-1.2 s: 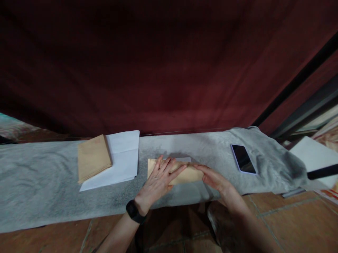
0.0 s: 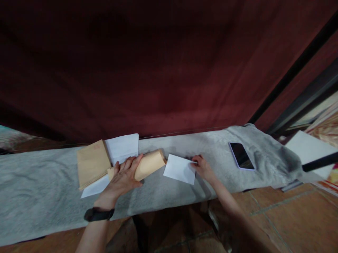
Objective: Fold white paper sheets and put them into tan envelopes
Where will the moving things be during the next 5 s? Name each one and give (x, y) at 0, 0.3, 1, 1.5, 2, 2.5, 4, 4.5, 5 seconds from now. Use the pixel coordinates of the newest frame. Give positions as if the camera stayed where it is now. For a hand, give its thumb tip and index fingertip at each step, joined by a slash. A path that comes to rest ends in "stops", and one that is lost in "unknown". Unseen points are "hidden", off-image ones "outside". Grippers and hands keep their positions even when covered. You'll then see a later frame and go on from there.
tan envelope: (138, 167) (148, 166) (152, 170) (165, 171) (166, 170) (167, 169) (169, 169) (169, 169) (179, 151)
small folded white paper: (180, 169) (192, 153) (191, 168) (192, 168) (190, 165) (192, 164) (191, 159) (191, 159) hidden
left hand: (137, 180)/(140, 156) (144, 180)/(149, 155) (150, 180)/(155, 157) (161, 184)/(167, 158) (163, 181)/(168, 157) (165, 180)/(170, 157) (167, 180)/(173, 157) (166, 180)/(172, 158) (164, 161)/(154, 147)
right hand: (192, 163)/(193, 163) (204, 151)/(205, 152) (199, 159)/(199, 160) (191, 160)/(192, 158) (191, 161)/(191, 162) (191, 161)/(189, 166) (192, 165)/(191, 157) (192, 166)/(188, 165) (194, 160)/(194, 160)

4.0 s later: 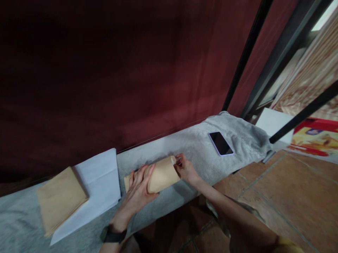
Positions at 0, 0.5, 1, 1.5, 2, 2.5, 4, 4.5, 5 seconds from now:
tan envelope: (153, 179) (153, 178) (159, 157) (157, 164) (161, 172) (163, 171) (162, 171) (161, 171) (162, 163)
left hand: (153, 190)/(153, 166) (152, 191)/(153, 166) (144, 172)/(130, 161) (162, 183)/(157, 173) (150, 182)/(150, 175) (168, 162)/(169, 153) (163, 186)/(162, 174) (164, 188)/(155, 176) (155, 176)/(153, 167)
right hand: (176, 167)/(174, 159) (176, 168)/(173, 168) (177, 162)/(177, 161) (176, 168)/(175, 166) (172, 183)/(166, 175) (172, 183)/(167, 176) (171, 205)/(167, 186) (170, 202)/(167, 185) (173, 181)/(169, 169)

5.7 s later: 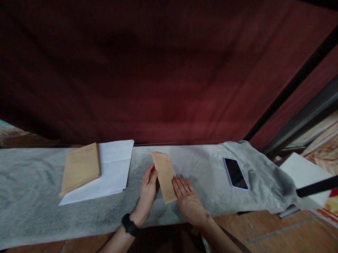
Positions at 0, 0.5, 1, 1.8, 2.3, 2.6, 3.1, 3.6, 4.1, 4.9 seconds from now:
tan envelope: (165, 176) (164, 184) (165, 183) (165, 182) (165, 182) (165, 181) (170, 181) stops
left hand: (157, 172)/(158, 165) (169, 180)/(172, 171) (172, 172)/(172, 162) (177, 213)/(181, 194) (174, 218)/(182, 202) (170, 211)/(180, 202) (173, 219)/(183, 205) (177, 230)/(185, 206) (177, 232)/(182, 205) (161, 198)/(161, 180)
right hand: (180, 196)/(173, 180) (172, 212)/(170, 191) (175, 200)/(170, 190) (182, 196)/(179, 182) (183, 186)/(180, 184) (181, 185)/(180, 187) (185, 188)/(184, 192) (173, 181)/(172, 170) (175, 180)/(174, 169) (169, 216)/(168, 195)

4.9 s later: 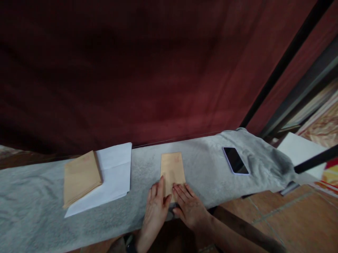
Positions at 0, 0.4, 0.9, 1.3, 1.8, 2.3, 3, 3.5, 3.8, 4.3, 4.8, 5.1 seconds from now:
tan envelope: (173, 176) (173, 172) (173, 169) (172, 177) (172, 177) (171, 180) (171, 178) (171, 179) (172, 179) (172, 169) (197, 154) (200, 160)
left hand: (166, 195)/(163, 178) (165, 182)/(162, 172) (178, 189)/(176, 181) (168, 199)/(167, 186) (173, 210)/(182, 196) (184, 230)/(188, 201) (170, 230)/(181, 207) (162, 197)/(164, 187) (164, 193)/(158, 181) (168, 185)/(159, 171) (174, 181)/(170, 173) (156, 179)/(155, 172)
right hand: (176, 210)/(172, 191) (177, 193)/(174, 180) (183, 181)/(177, 176) (179, 188)/(173, 178) (173, 172)/(172, 162) (171, 170)/(170, 160) (175, 198)/(168, 185) (180, 205)/(173, 190) (187, 189)/(183, 183) (185, 181)/(185, 180) (208, 166)/(210, 169) (216, 170)/(214, 169)

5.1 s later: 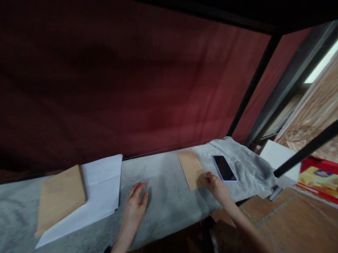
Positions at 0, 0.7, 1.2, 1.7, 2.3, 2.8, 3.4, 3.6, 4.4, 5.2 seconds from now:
white paper sheet: (93, 195) (86, 196) (137, 189) (158, 189) stops
left hand: (147, 192)/(147, 185) (107, 205)/(107, 203) (158, 213)/(165, 207) (167, 209)/(160, 193) (166, 211)/(160, 192) (156, 207)/(159, 191) (145, 208)/(139, 195) (147, 202)/(141, 188) (152, 176)/(152, 167) (146, 173)/(143, 164)
right hand: (208, 179)/(206, 178) (189, 183)/(185, 180) (170, 188)/(167, 187) (179, 190)/(177, 179) (182, 191)/(181, 181) (157, 204)/(155, 190) (170, 200)/(174, 182) (169, 197)/(172, 180) (157, 175)/(158, 167) (165, 170)/(168, 161)

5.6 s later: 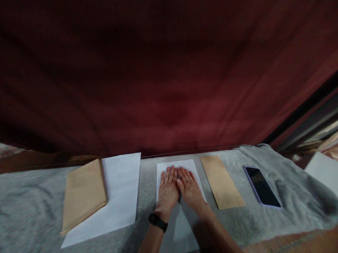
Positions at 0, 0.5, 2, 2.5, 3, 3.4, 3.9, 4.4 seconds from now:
white paper sheet: (178, 200) (178, 200) (181, 197) (181, 198) (181, 187) (181, 190) (181, 193) (180, 193)
left hand: (174, 183)/(177, 170) (171, 183)/(168, 171) (151, 208)/(162, 192) (152, 213)/(164, 197) (161, 200)/(159, 204) (161, 200)/(159, 187) (158, 203)/(161, 192) (184, 198)/(185, 183)
right hand: (179, 182)/(178, 171) (178, 173)/(179, 163) (212, 206)/(198, 192) (212, 205)/(198, 191) (205, 193)/(203, 197) (205, 196)/(204, 180) (203, 197)/(199, 188) (190, 193)/(186, 181)

